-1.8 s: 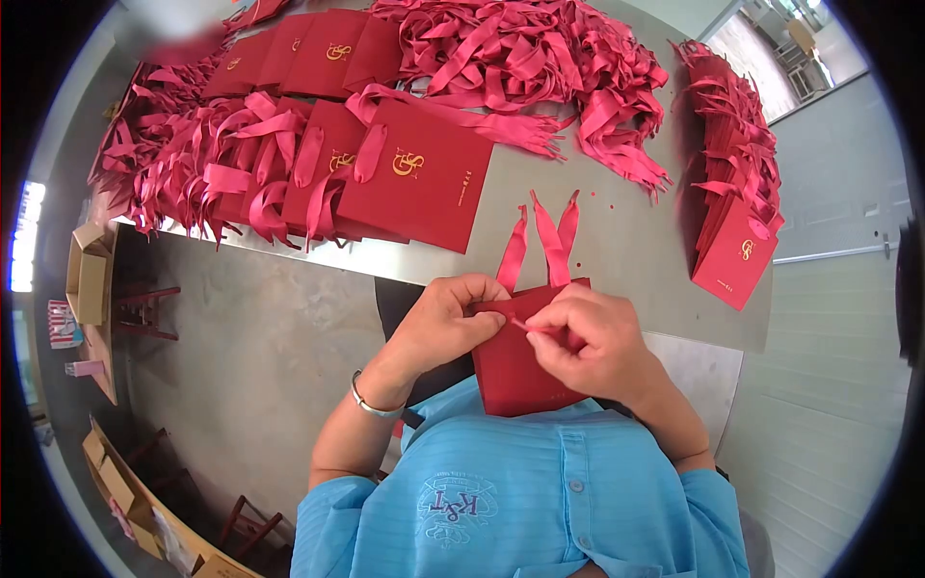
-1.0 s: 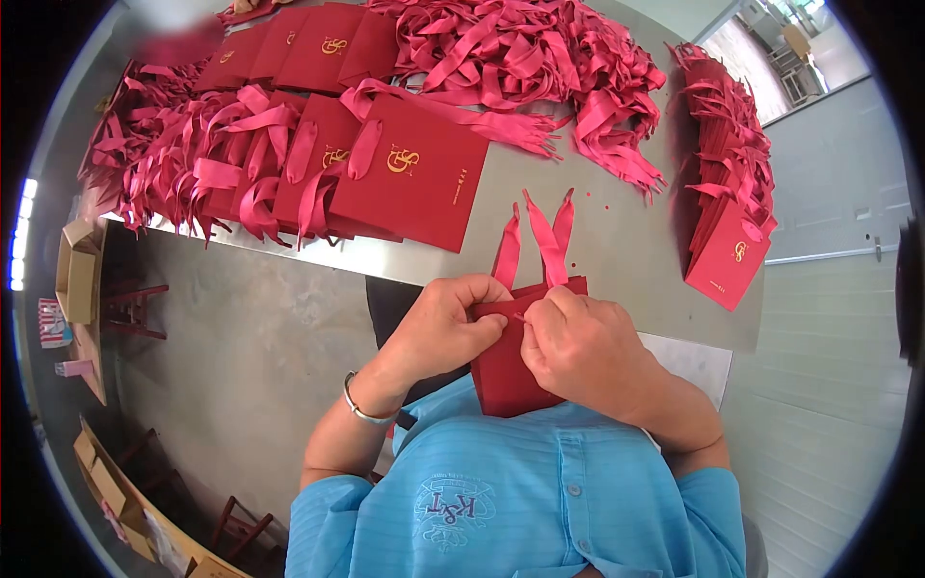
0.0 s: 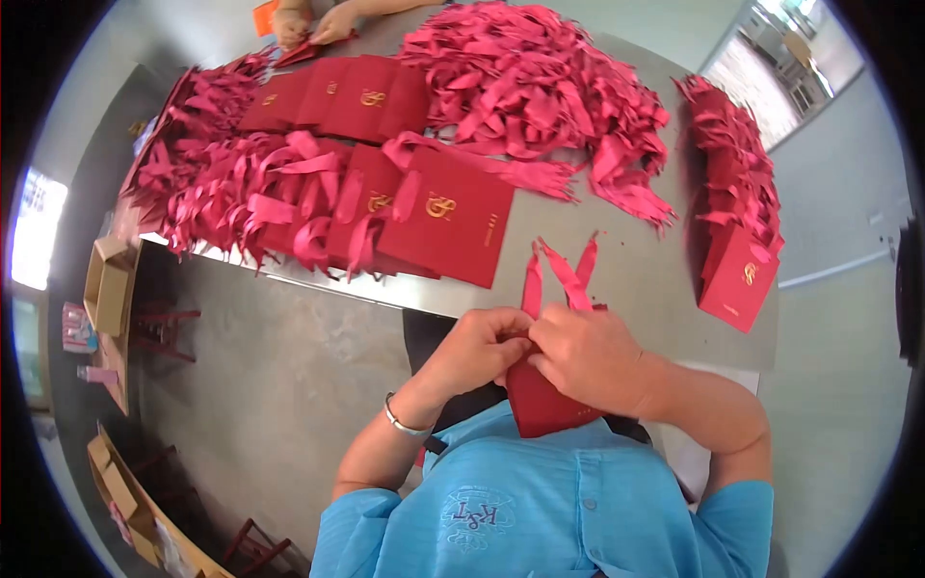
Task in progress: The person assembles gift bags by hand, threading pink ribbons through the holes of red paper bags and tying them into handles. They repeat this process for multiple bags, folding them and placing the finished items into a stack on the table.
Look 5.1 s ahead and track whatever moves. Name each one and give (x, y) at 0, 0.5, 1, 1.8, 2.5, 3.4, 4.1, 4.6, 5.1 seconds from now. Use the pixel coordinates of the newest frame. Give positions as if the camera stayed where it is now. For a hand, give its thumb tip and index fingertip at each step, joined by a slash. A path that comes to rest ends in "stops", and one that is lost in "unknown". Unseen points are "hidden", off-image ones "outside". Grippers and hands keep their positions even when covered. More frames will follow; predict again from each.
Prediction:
red paper gift bag with ribbon handles: (556, 377) (570, 386) (570, 387) (566, 387) (569, 388) (573, 385) (571, 369) (556, 357) (555, 376)
pink ribbon handle: (583, 371) (597, 382) (598, 393) (575, 393) (584, 389) (534, 319) (558, 333) (554, 331) (553, 345)
left hand: (531, 342)/(542, 338) (545, 360)/(550, 342) (543, 369)/(551, 350) (549, 390)/(548, 377) (553, 379)/(551, 375) (558, 380)/(552, 375) (536, 361)/(532, 350) (512, 358)/(493, 338) (531, 360)/(532, 348)
right hand: (547, 353)/(549, 339) (562, 333)/(536, 331) (559, 354)/(531, 346) (540, 352)/(523, 330) (569, 349)/(555, 337) (547, 249)/(547, 236) (620, 321)/(622, 317) (610, 336)/(625, 317) (603, 347)/(610, 334)

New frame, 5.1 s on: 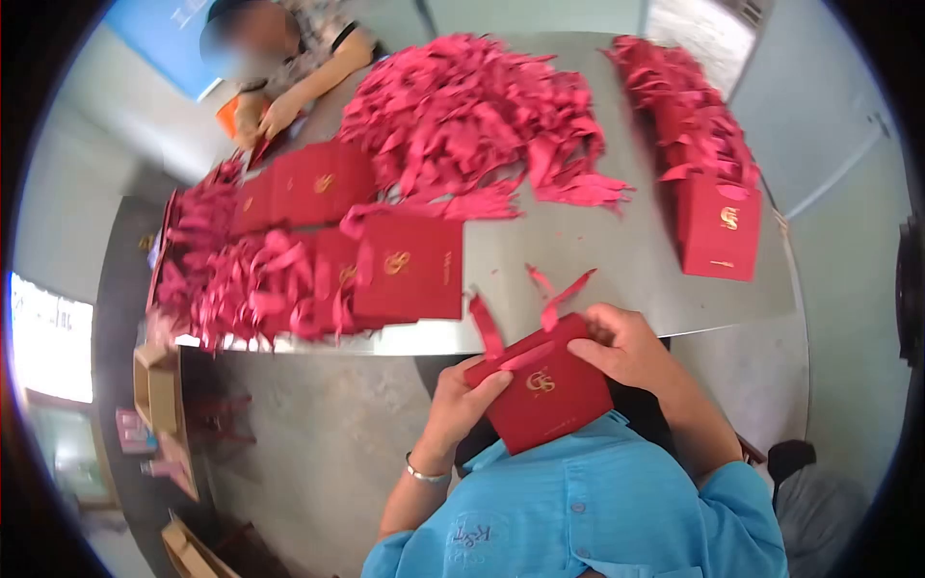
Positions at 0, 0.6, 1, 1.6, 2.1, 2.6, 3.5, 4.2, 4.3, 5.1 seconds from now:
red paper gift bag with ribbon handles: (542, 384) (718, 230) (728, 256) (730, 260) (728, 257) (750, 270) (742, 261) stops
pink ribbon handle: (526, 357) (726, 190) (735, 210) (734, 215) (741, 216) (770, 241) (750, 218) stops
left hand: (503, 376)/(507, 365) (571, 311)/(571, 288) (577, 313)/(578, 299) (578, 308)/(580, 296) (573, 309)/(575, 301) (571, 312)/(572, 306) (565, 312)/(567, 307) (555, 303)/(555, 296) (552, 306)/(551, 300) (552, 301)/(546, 272)
right hand: (567, 349)/(574, 334) (759, 212)/(755, 202) (765, 233)/(771, 223) (791, 262)/(786, 256) (692, 281)/(774, 233) (710, 286)/(799, 251) (708, 312)/(775, 289) (593, 282)/(597, 253) (521, 276)/(517, 249) (315, 199)/(352, 175)

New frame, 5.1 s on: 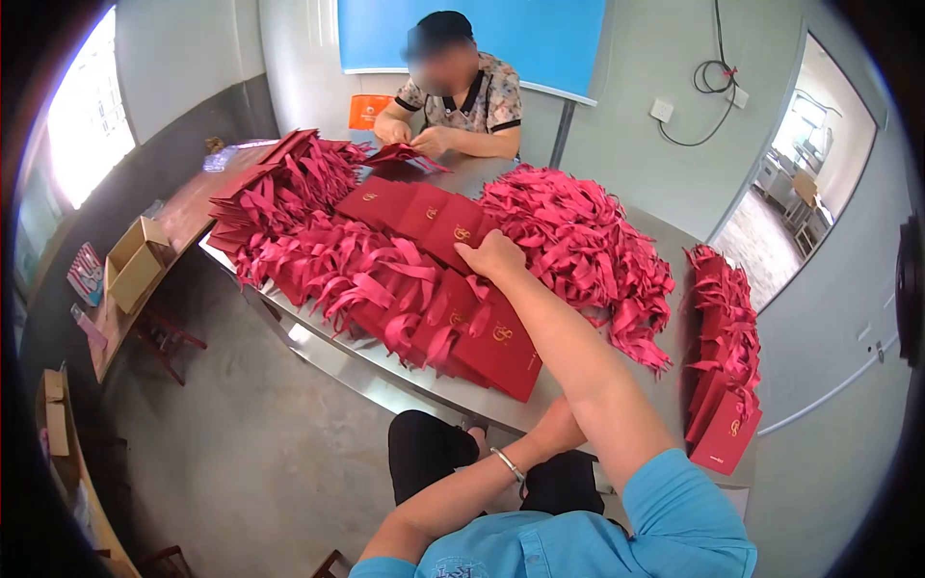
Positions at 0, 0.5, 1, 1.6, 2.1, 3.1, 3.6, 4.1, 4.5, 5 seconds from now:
red paper gift bag with gold logo: (461, 234) (506, 211) (607, 297) (603, 347) (623, 370) (610, 368) (620, 372) (630, 379) (641, 382) (644, 382)
left hand: (609, 413)/(615, 391) (600, 410)/(604, 405) (598, 397)/(586, 363) (622, 357)/(613, 328) (625, 365)/(624, 347) (599, 343)/(603, 335) (619, 368)/(629, 361) (621, 378)/(627, 374) (650, 397)/(657, 387) (660, 401)/(661, 396)
right hand: (458, 243)/(490, 245) (509, 224)/(505, 231) (601, 326)/(609, 301) (595, 372)/(611, 334) (634, 369)/(653, 325) (644, 366)/(654, 344) (640, 375)/(653, 364) (651, 396)/(662, 383) (645, 399)/(656, 375) (647, 406)/(650, 368)

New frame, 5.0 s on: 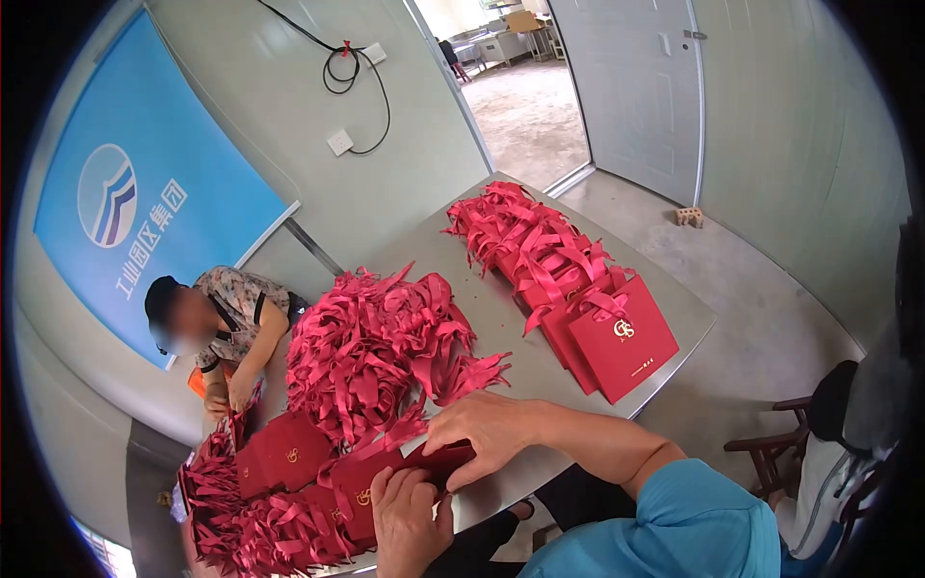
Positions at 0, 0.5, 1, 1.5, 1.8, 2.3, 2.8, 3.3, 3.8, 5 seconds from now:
red paper gift bag with gold logo: (439, 465) (440, 468) (449, 472) (468, 480) (480, 484) (480, 489) (475, 497) (477, 509) (524, 539) (501, 565)
pink ribbon: hidden hidden hidden hidden hidden (441, 377) (441, 359) (425, 396) (418, 409) (437, 409)
left hand: (444, 490)/(435, 490) (450, 492)/(442, 487) (449, 497)/(433, 499) (460, 490)/(446, 483) (472, 491)/(456, 481) (468, 495)/(453, 486) (459, 503)/(443, 495) (459, 520)/(443, 511) (498, 547)/(491, 533) (470, 556)/(464, 548)
right hand: (457, 486)/(433, 451) (448, 478)/(428, 449) (427, 413)/(428, 411) (433, 413)/(430, 394) (441, 396)/(441, 388) (436, 389)/(437, 383) (440, 347)/(440, 340) (425, 400)/(421, 394) (429, 409)/(411, 401) (459, 429)/(456, 411)

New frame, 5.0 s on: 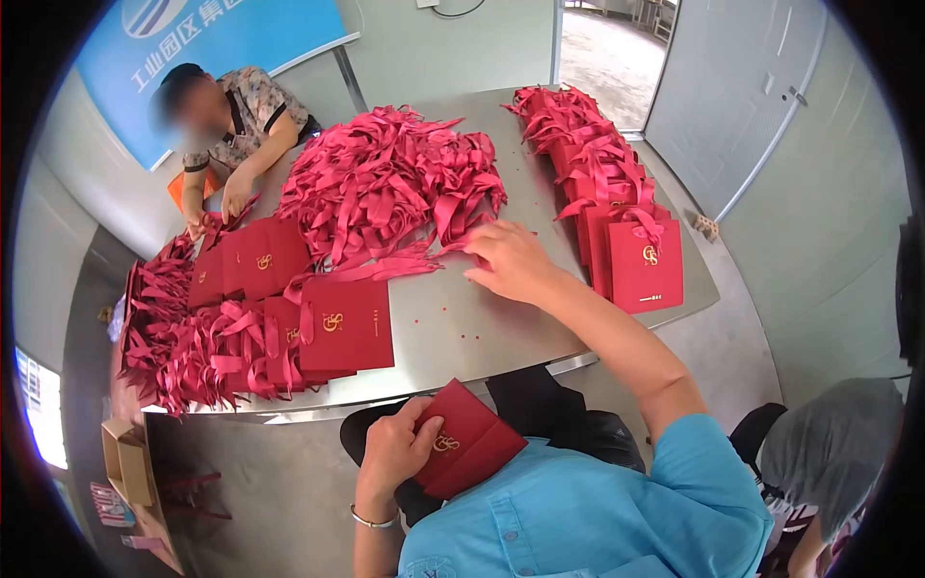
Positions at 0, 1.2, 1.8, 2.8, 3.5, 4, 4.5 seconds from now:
red paper gift bag with gold logo: (462, 441) (437, 441) (443, 447) (442, 449) stops
pink ribbon: (457, 247) (502, 341) (499, 355) (497, 363) (503, 378) (451, 426) (451, 422)
right hand: (471, 276)/(475, 257) (437, 384)/(435, 376) (438, 398)/(436, 390) (433, 399)/(435, 392) (433, 402)/(434, 394) (446, 428)/(445, 425) (441, 420)/(443, 421)

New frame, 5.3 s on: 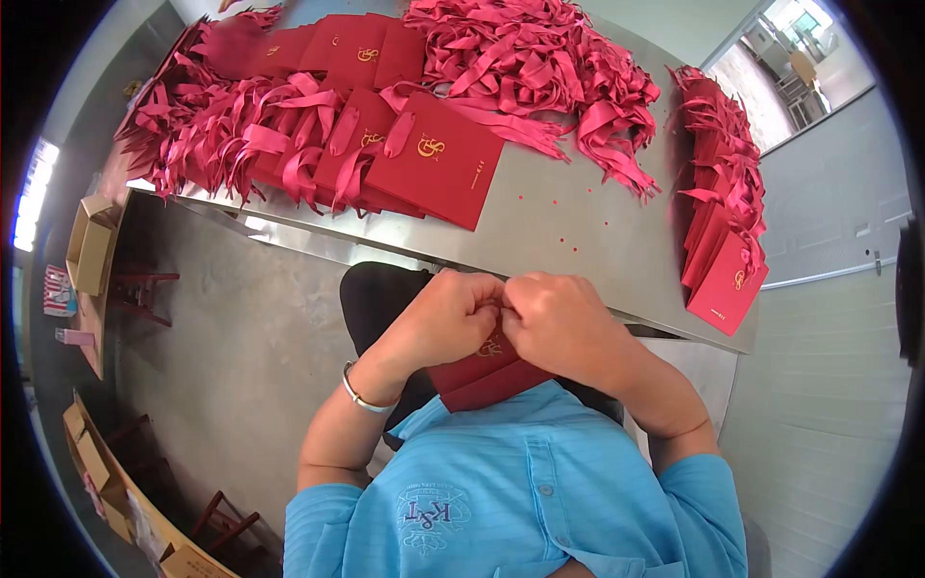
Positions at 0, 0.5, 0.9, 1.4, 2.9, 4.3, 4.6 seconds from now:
red paper gift bag with gold logo: (488, 355) (500, 357) (526, 374) (535, 369) (515, 353) stops
pink ribbon: (504, 309) (521, 303) (545, 324) (556, 331) (534, 296) (562, 308) (564, 303)
left hand: (491, 312)/(510, 304) (497, 313)/(515, 307) (521, 322)/(517, 308) (536, 341)/(528, 325) (521, 308)/(525, 296) stops
right hand: (513, 313)/(522, 307) (529, 302)/(527, 297) (541, 296)/(517, 288) (529, 327)/(505, 319) (556, 317)/(554, 284) (598, 332)/(574, 323) (593, 335)/(576, 314)

